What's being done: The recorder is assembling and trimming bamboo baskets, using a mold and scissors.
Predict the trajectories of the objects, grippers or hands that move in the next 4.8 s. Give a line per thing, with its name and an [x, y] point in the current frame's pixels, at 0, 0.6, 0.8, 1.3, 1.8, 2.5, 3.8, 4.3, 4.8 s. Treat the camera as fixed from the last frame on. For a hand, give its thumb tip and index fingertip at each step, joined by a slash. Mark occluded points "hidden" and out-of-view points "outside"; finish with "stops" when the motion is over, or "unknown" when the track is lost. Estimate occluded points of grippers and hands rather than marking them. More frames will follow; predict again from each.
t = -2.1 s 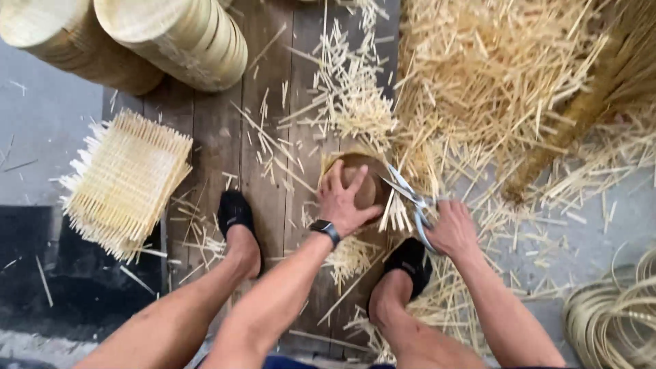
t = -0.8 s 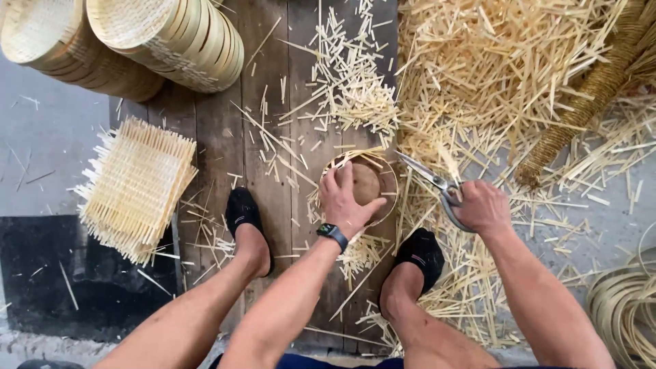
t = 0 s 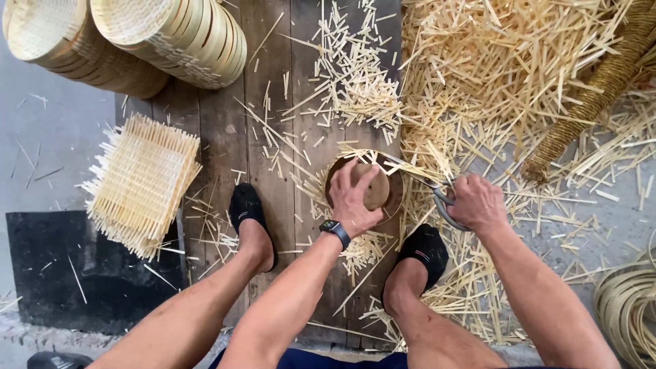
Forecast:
large metal scissors: [439, 193] [417, 186] [422, 186] [428, 187] [428, 191] [423, 185] [455, 169] stops
round wooden mold: [364, 187] [364, 186] [365, 189] [360, 187] [360, 186] [361, 187] [373, 198] [371, 198] [370, 184]
shallow round bamboo basket: [364, 186] [364, 185] [365, 187] [360, 186] [359, 185] [360, 186] [373, 195] [372, 197] [371, 186]
left hand: [377, 211]/[376, 166] [381, 208]/[367, 167] [377, 214]/[369, 171] [382, 209]/[364, 166] [377, 213]/[373, 170] [373, 213]/[371, 169] [391, 162]/[378, 161] [345, 184]/[338, 180] [349, 202]/[353, 199]
right hand: [444, 195]/[461, 188] [425, 197]/[448, 172] [440, 196]/[453, 185] [440, 191]/[455, 196] [428, 206]/[461, 193] [441, 193]/[451, 190] [404, 192]/[408, 196] [402, 210]/[401, 217] [394, 208]/[389, 210]

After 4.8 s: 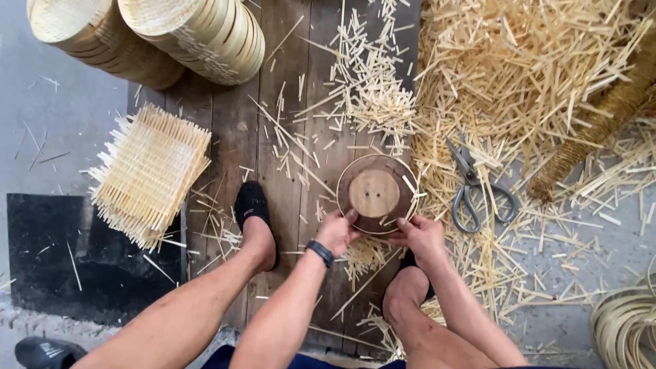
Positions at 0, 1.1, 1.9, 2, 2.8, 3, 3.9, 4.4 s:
round wooden mold: [376, 193] [396, 196] [485, 222] [485, 226] [485, 223] [489, 215] [490, 200] [390, 191]
shallow round bamboo basket: [377, 195] [394, 175] [349, 178] [351, 178] [345, 174] [342, 125] outside outside
left hand: [354, 210]/[358, 207] [372, 175]/[377, 167] [318, 185]/[314, 184] [324, 188]/[322, 186] [392, 195]/[377, 170] [345, 169]/[353, 156] [288, 107]/[287, 96] [310, 170]/[299, 160]
right hand: [400, 219]/[394, 220] [382, 201]/[408, 192] [465, 228]/[516, 213] [465, 230]/[515, 215] [464, 227]/[515, 212] [466, 221]/[523, 206] [476, 212]/[508, 197] [423, 216]/[420, 216]

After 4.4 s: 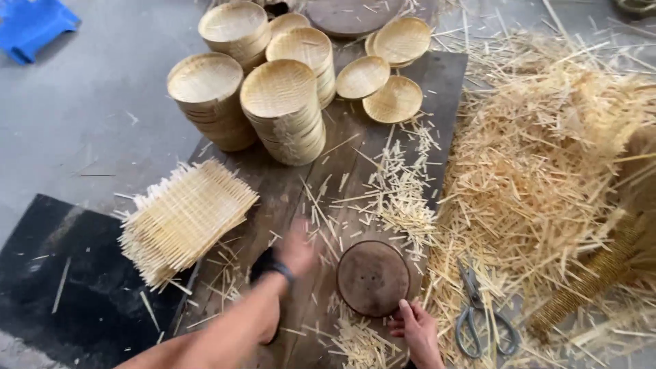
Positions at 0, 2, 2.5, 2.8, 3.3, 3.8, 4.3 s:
round wooden mold: [373, 278] [381, 255] hidden hidden hidden hidden hidden
square woven bamboo mat: [191, 217] [218, 205] [383, 259] [376, 259] [386, 260] [389, 266] [389, 266]
left hand: [316, 237]/[308, 227] [176, 184]/[176, 180] [350, 297]/[368, 285] [336, 253]/[327, 242] [345, 259]/[340, 251] [306, 241]/[293, 229] [327, 239]/[316, 221]
right hand: [404, 304]/[399, 305] [439, 309]/[432, 312] [415, 275]/[413, 273] [403, 282]/[406, 279] [449, 292]/[457, 291] outside outside

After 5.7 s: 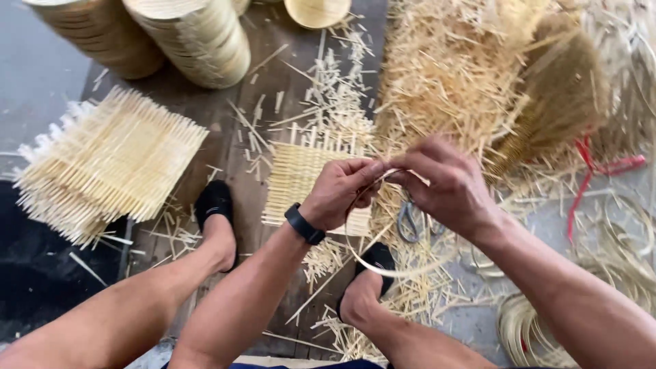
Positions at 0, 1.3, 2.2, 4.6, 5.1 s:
square woven bamboo mat: [308, 184] [308, 184] [308, 184] [367, 186] [369, 186]
thin bamboo rim hoop: [395, 223] [328, 193] [322, 183] [359, 188] [359, 190]
left hand: [373, 164]/[384, 168] [301, 142]/[295, 156] [285, 178]/[286, 173] [350, 147]/[352, 145] [348, 157]/[349, 155]
right hand: [397, 178]/[402, 158] [373, 156]/[370, 174] [356, 180]/[361, 177] unknown

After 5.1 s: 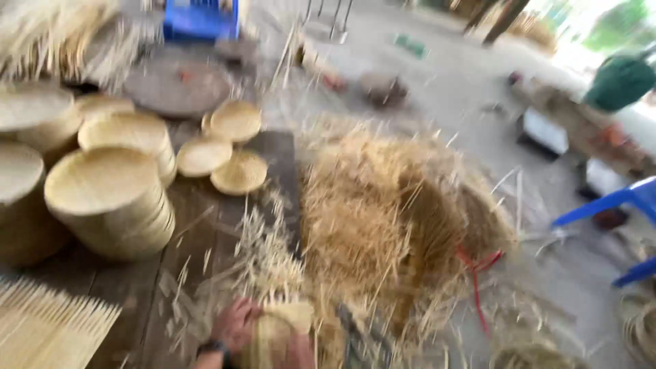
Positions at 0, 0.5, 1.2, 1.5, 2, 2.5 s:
large metal scissors: [357, 336] [357, 336] [357, 336] [352, 349] outside outside
square woven bamboo mat: [277, 333] [260, 359] [285, 342] [253, 359] [262, 338] [256, 346]
thin bamboo rim hoop: [273, 340] outside [257, 362] [254, 357] [252, 356] [249, 363]
left hand: [259, 310]/[260, 307] [253, 325]/[253, 331] [273, 344]/[274, 335] outside outside/[256, 325] outside/[245, 333]
right hand: [276, 334]/[279, 317] [274, 321]/[276, 330] [395, 354]/[406, 353] outside outside outside

